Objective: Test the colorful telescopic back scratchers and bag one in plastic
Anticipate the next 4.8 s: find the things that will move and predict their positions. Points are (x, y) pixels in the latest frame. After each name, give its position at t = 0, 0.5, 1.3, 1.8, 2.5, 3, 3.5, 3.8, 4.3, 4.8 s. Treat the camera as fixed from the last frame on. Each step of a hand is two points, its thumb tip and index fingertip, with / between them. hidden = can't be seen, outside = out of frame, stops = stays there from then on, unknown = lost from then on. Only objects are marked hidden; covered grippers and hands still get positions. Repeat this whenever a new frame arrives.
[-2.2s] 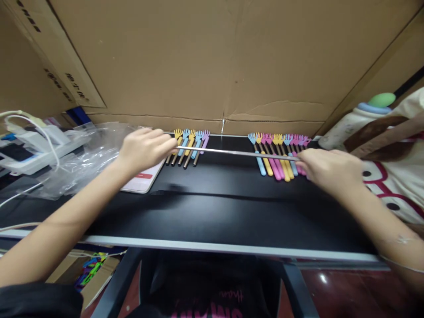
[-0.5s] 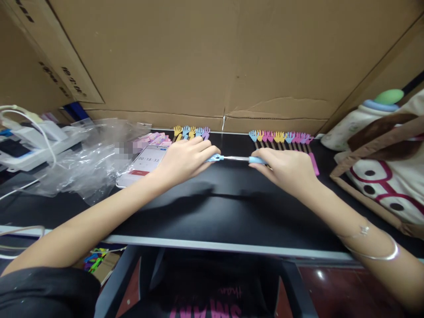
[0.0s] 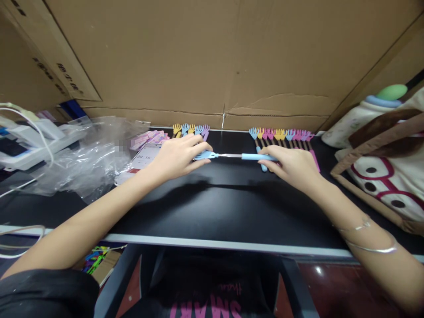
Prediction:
blue telescopic back scratcher: (237, 155) (234, 169) (234, 185) (236, 182) (249, 153) (253, 154) (251, 146) stops
purple telescopic back scratcher: (205, 132) (205, 132) (205, 132) (205, 132) (205, 132) (205, 132) (205, 132) (204, 142) (220, 165) (242, 195)
purple handle sleeve: (206, 135) (206, 135) (206, 135) (206, 135) (206, 135) (206, 135) (206, 135) (210, 136) (227, 148) (233, 178)
left hand: (209, 159)/(208, 151) (209, 169)/(209, 164) (211, 170)/(215, 165) (213, 172)/(219, 164) (214, 171)/(219, 169) (213, 170)/(216, 165) (204, 163)/(205, 152) (207, 166)/(209, 158) (213, 169)/(216, 164) (214, 168)/(218, 165)
right hand: (259, 159)/(260, 157) (252, 173)/(254, 171) (239, 186)/(233, 184) (239, 188)/(233, 182) (248, 154)/(247, 151) (254, 150)/(251, 147) (231, 145)/(230, 140) (208, 147)/(204, 141) (222, 165)/(220, 158) (233, 184)/(227, 183)

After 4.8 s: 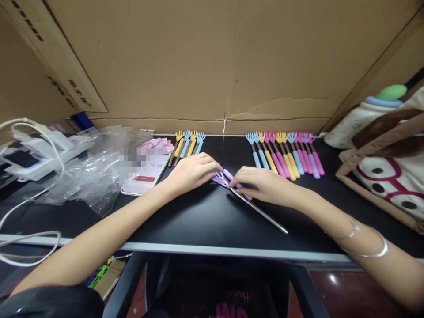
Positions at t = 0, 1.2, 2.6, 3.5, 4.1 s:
purple telescopic back scratcher: (246, 201) (219, 187) (214, 163) stops
purple handle sleeve: (237, 184) (247, 178) (261, 168) (260, 166) (260, 165)
left hand: (217, 173)/(221, 170) (222, 188)/(223, 185) (211, 167)/(214, 162) (211, 168)/(218, 165) (209, 164)/(217, 159)
right hand: (237, 189)/(231, 188) (241, 176)/(238, 173) (253, 168)/(250, 165) (250, 165)/(245, 164) (247, 165)/(242, 162)

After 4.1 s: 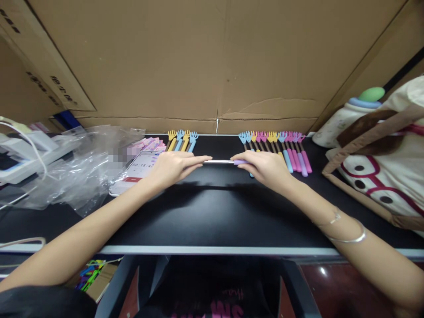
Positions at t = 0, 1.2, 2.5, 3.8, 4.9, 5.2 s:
purple telescopic back scratcher: (205, 161) (204, 169) (205, 170) (207, 174) (207, 172) (209, 176)
purple handle sleeve: (249, 163) (248, 173) (247, 173) (247, 174) (245, 176) (246, 178)
left hand: (200, 164)/(209, 158) (204, 171)/(209, 168) (208, 172)/(214, 165) (212, 176)/(215, 174) (211, 174)/(214, 170) (211, 178)/(213, 176)
right hand: (237, 163)/(233, 160) (233, 173)/(236, 175) (230, 175)/(234, 175) (230, 173)/(235, 173) (228, 176)/(233, 177) (228, 180)/(235, 179)

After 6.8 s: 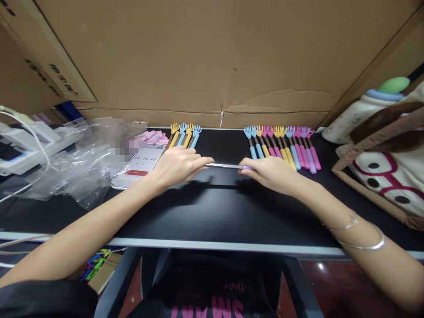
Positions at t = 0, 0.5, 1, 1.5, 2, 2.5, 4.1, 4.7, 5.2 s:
purple telescopic back scratcher: (216, 164) (218, 166) (217, 170) (221, 168) (223, 161) (221, 159) (228, 157) (235, 150) (234, 151)
purple handle sleeve: (258, 169) (256, 172) (257, 168) (260, 167) (264, 159) (256, 160) (268, 162) (273, 157) (272, 157)
left hand: (208, 166)/(210, 161) (207, 165)/(211, 161) (214, 174)/(215, 171) (213, 171)/(213, 166) (210, 164)/(212, 158) (204, 160)/(208, 156) (152, 135)/(157, 131) (143, 138)/(143, 133) (128, 157)/(130, 143)
right hand: (242, 169)/(245, 171) (238, 172)/(242, 175) (241, 170)/(245, 170) (244, 169)/(246, 167) (261, 162)/(265, 160) (254, 162)/(255, 164) (256, 164)/(263, 166) (262, 157)/(272, 163) (263, 157)/(273, 164)

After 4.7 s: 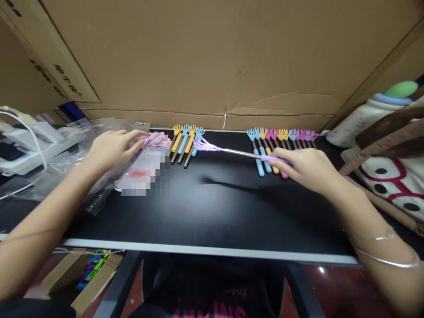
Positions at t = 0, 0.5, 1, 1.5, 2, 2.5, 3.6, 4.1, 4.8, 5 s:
purple telescopic back scratcher: (238, 153) (238, 154) (238, 157) (237, 160) (237, 163) (231, 160) (229, 169) (229, 169) (229, 171) (228, 167)
purple handle sleeve: (278, 161) (277, 161) (277, 162) (275, 164) (274, 167) (264, 163) (258, 169) (259, 169) (257, 173) (257, 170)
left hand: (146, 140)/(146, 135) (131, 159)/(133, 145) (133, 177)/(134, 157) (164, 159)/(164, 138) (219, 163)/(218, 160) (207, 158)/(208, 156) (212, 170)/(215, 168) (213, 171)/(219, 169) (216, 170)/(221, 166) (216, 168)/(220, 161)
right hand: (267, 161)/(277, 168) (268, 162)/(277, 168) (267, 164)/(277, 169) (265, 166)/(274, 169) (262, 168)/(268, 169) (262, 165)/(263, 166) (253, 172)/(255, 171) (254, 171)/(255, 169) (249, 174)/(249, 180) (253, 172)/(254, 172)

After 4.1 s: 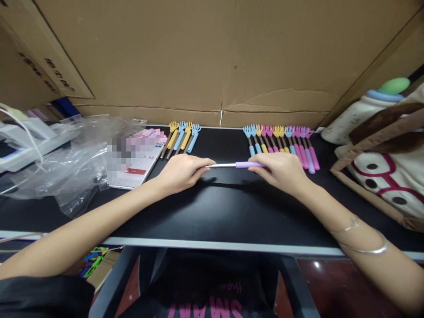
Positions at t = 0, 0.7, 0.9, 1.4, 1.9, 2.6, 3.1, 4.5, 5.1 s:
purple telescopic back scratcher: (224, 165) (223, 166) (223, 163) (221, 157) (215, 156) (218, 162) stops
purple handle sleeve: (254, 164) (251, 169) (251, 165) (252, 157) (245, 161) (247, 165) (244, 161) stops
left hand: (208, 167)/(214, 165) (211, 165)/(216, 162) (210, 163)/(215, 157) (203, 160)/(205, 157) (199, 152)/(196, 152) (205, 161)/(205, 159) (200, 160)/(200, 161) (203, 161)/(203, 160) (209, 161)/(208, 159)
right hand: (248, 166)/(250, 164) (244, 169)/(244, 175) (247, 167)/(248, 168) (257, 157)/(257, 160) (249, 160)/(250, 165) (251, 157)/(253, 173) (252, 164)/(249, 162) (252, 163)/(253, 172) (255, 155)/(259, 175)

